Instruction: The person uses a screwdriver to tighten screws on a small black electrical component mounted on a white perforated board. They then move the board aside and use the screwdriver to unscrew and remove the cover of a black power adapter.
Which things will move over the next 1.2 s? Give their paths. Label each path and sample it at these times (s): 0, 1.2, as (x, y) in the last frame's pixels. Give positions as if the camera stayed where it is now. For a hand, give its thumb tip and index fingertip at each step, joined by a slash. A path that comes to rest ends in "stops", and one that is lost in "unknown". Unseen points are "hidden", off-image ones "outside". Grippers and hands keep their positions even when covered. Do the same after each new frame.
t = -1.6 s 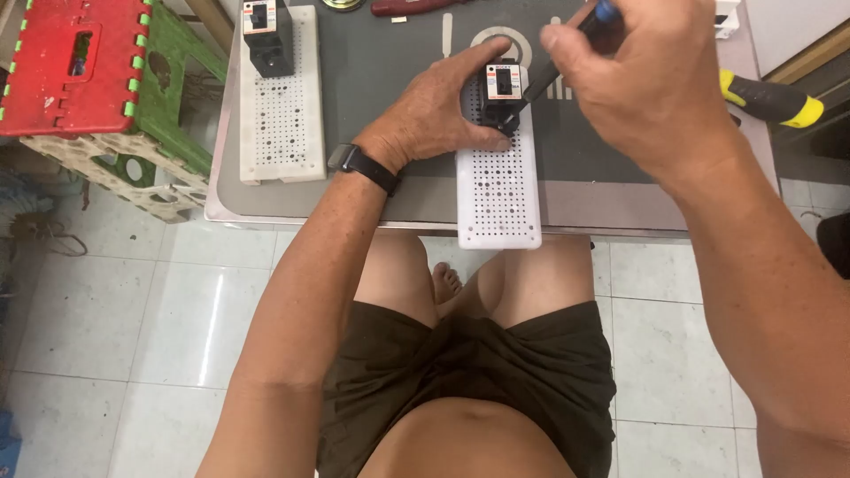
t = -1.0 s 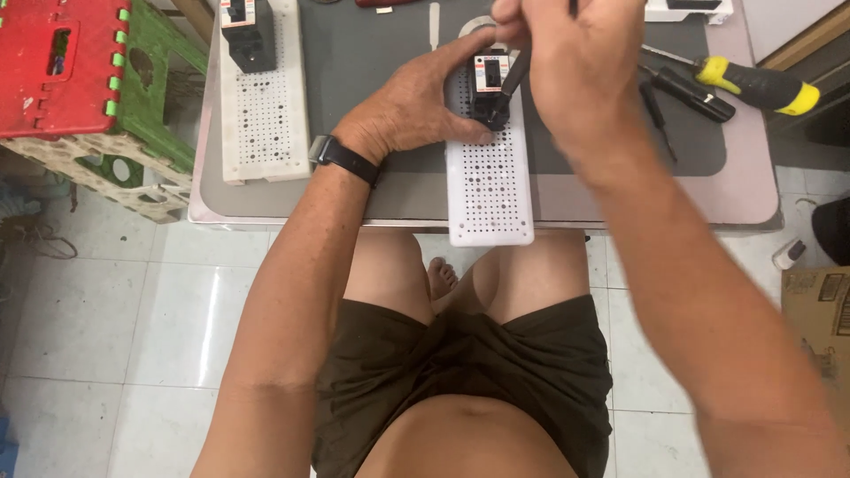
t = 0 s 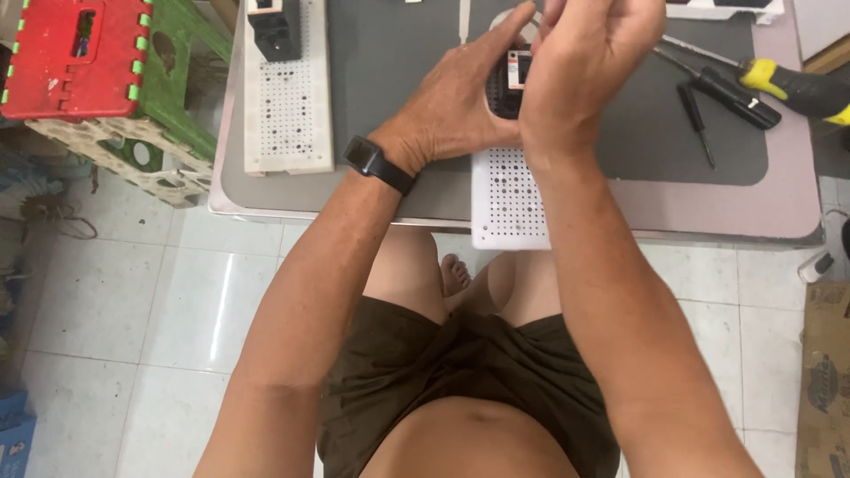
left hand: (545, 130)/outside (516, 133)/(527, 33)
right hand: outside/(564, 29) outside/(580, 16)

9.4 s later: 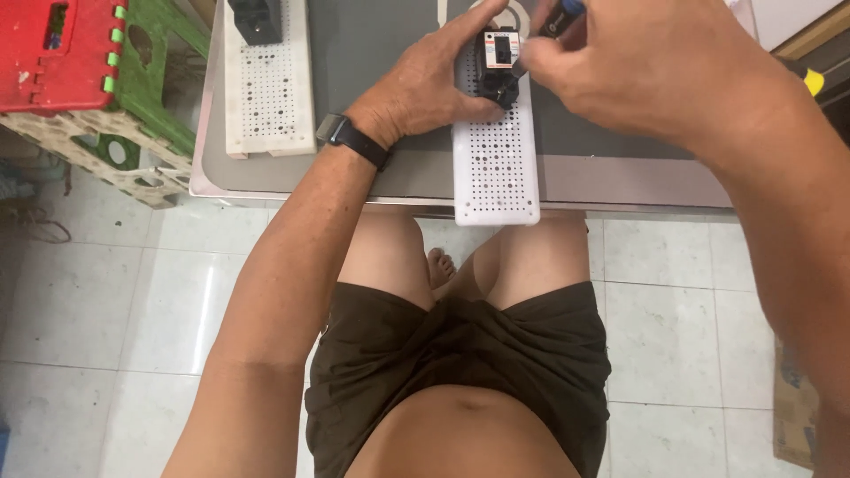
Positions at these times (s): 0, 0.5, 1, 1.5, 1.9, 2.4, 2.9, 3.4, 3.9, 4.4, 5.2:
black screwdriver with blue cap: (550, 29) (624, 122) (673, 113) (581, 156) (696, 50) outside outside outside outside outside (672, 76)
black circuit breaker with white label: (499, 62) (502, 43) (526, 54) (527, 32) (535, 68) (531, 65) (552, 64) (546, 69) (533, 71) (520, 45) outside
white perforated board: (494, 133) (509, 131) (579, 117) (566, 116) (560, 133) (565, 116) (575, 102) (569, 113) (557, 135) (556, 142) (597, 114)
left hand: (495, 114)/outside (500, 94)/outside (519, 104)/(526, 14) (529, 81)/(519, 9) (525, 123)/(542, 27) (519, 120)/outside (532, 123)/outside (525, 129)/outside (519, 130)/outside (516, 106)/outside outside
right hand: (550, 39)/(552, 34) (646, 113)/(636, 110) (711, 104)/(693, 101) (589, 169)/(590, 153) (718, 44)/(734, 44) outside outside outside outside outside unknown

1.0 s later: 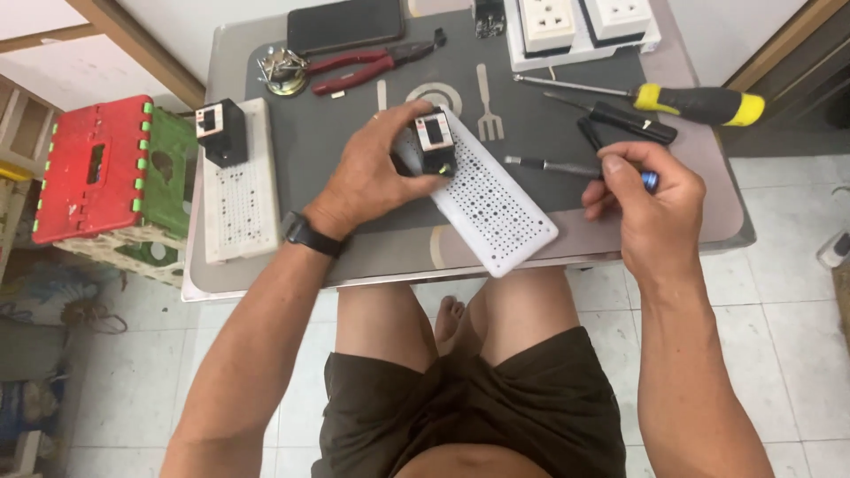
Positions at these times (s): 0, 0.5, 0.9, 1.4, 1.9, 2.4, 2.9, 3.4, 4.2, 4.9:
black screwdriver with blue cap: (579, 170) (493, 225) (542, 135) (497, 82) (506, 73) (473, 76) (453, 82) (432, 88) (557, 145) (617, 172)
black circuit breaker with white label: (434, 141) (427, 125) (439, 155) (432, 155) (446, 155) (444, 158) (436, 159) (419, 140) outside outside
white perforated board: (481, 193) (464, 197) (461, 212) (458, 200) (461, 188) (460, 196) (457, 215) (456, 222) (482, 195) (482, 195)
left hand: (441, 181)/(429, 107) (440, 163)/(422, 105) (447, 198)/(438, 119) (439, 198)/(410, 98) (449, 200)/(422, 99) (446, 204)/(416, 105) (445, 204)/(409, 91) (435, 185)/(383, 84) (435, 1)/outside (441, 7)/outside
right hand: (609, 159)/(596, 156) (504, 236)/(501, 222) (560, 128)/(571, 127) (506, 46)/(526, 72) (487, 61)/(513, 82) (445, 60)/(474, 78) (405, 57)/(402, 64) (442, 70)/(411, 19) unknown

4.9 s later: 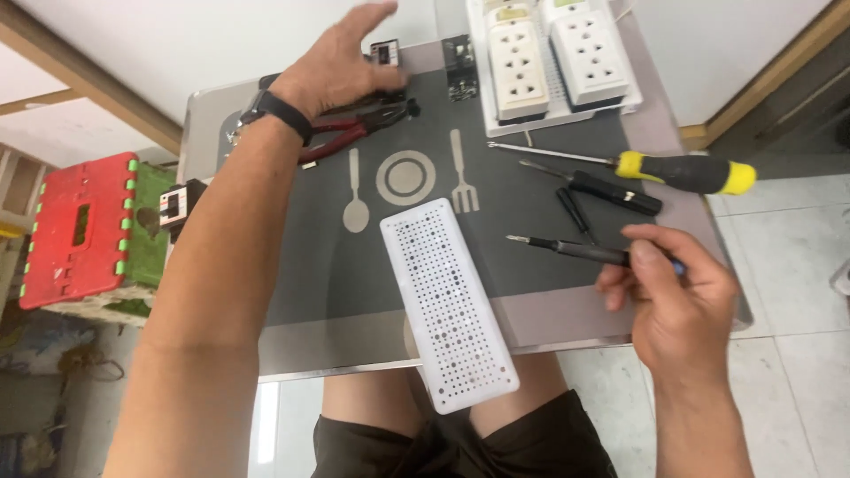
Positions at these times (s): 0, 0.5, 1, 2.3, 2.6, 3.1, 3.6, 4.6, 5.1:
black screwdriver with blue cap: (594, 252) (588, 255) (615, 217) (491, 296) (381, 264) (398, 264) (355, 267) (309, 247) (343, 229)
black circuit breaker with white label: (385, 60) (378, 70) (372, 81) stops
black circuit breaker with white label: (179, 207) (179, 207) (179, 207) (380, 239) (379, 241) (396, 271) (397, 271) (396, 261) (397, 261)
cream perforated board: (173, 246) (173, 246) (173, 246) (396, 300) (393, 299) (393, 314) (396, 315) (405, 321) (407, 323)
black electrical part with metal contacts: (460, 68) (422, 63) (408, 79) stops
left hand: (406, 77)/(402, 4) (422, 86)/(425, 36) (158, 241)/(121, 127) (380, 290)/(346, 212) (382, 291)/(343, 213) (383, 309)/(332, 239) (386, 312)/(338, 238) (391, 311)/(352, 217) (394, 310)/(358, 218)
right hand: (636, 246)/(624, 235) (624, 250)/(614, 237) (664, 235)/(645, 229) (523, 283)/(528, 276) (380, 231)/(403, 253) (395, 216)/(436, 258) (350, 217)/(383, 277) (260, 157)/(281, 190) (319, 124)/(334, 158)

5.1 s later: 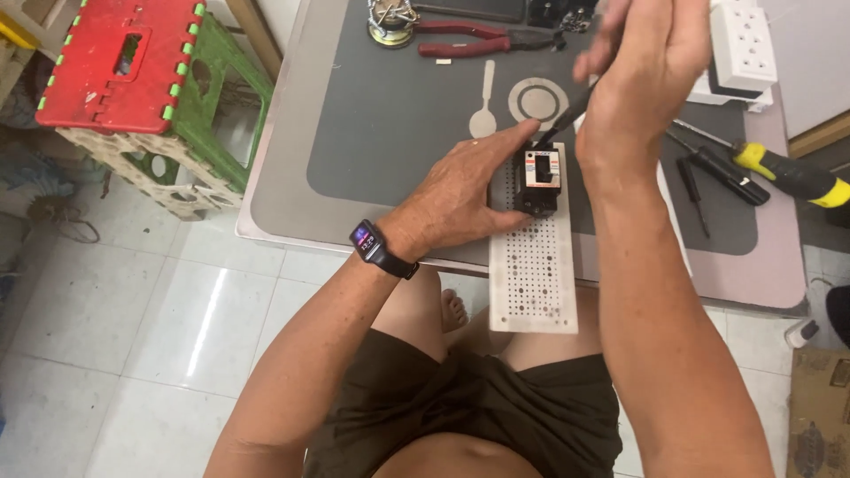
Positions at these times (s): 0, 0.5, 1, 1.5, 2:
black screwdriver with blue cap: (576, 109) (559, 106) (564, 106) (568, 105) (564, 115)
right hand: outside/(617, 29) (556, 51)/(565, 35) (581, 69)/(560, 40) (569, 55)/(568, 50) (577, 77)/(551, 47)

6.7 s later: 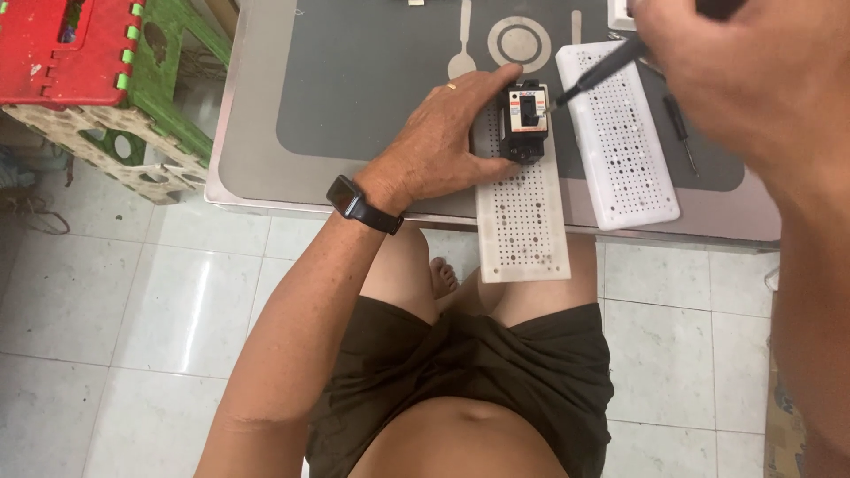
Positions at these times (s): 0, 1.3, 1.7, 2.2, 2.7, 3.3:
black screwdriver with blue cap: (622, 57) (564, 96) (562, 129) (566, 113) (571, 95) hidden
cream perforated board: (519, 185) (522, 190) (521, 187) (505, 200) (520, 188) (506, 194)
right hand: outside/(704, 37) (553, 103)/(532, 81) (600, 45)/(626, 93) (611, 30)/(572, 52) outside/(586, 29) (638, 22)/(573, 68)

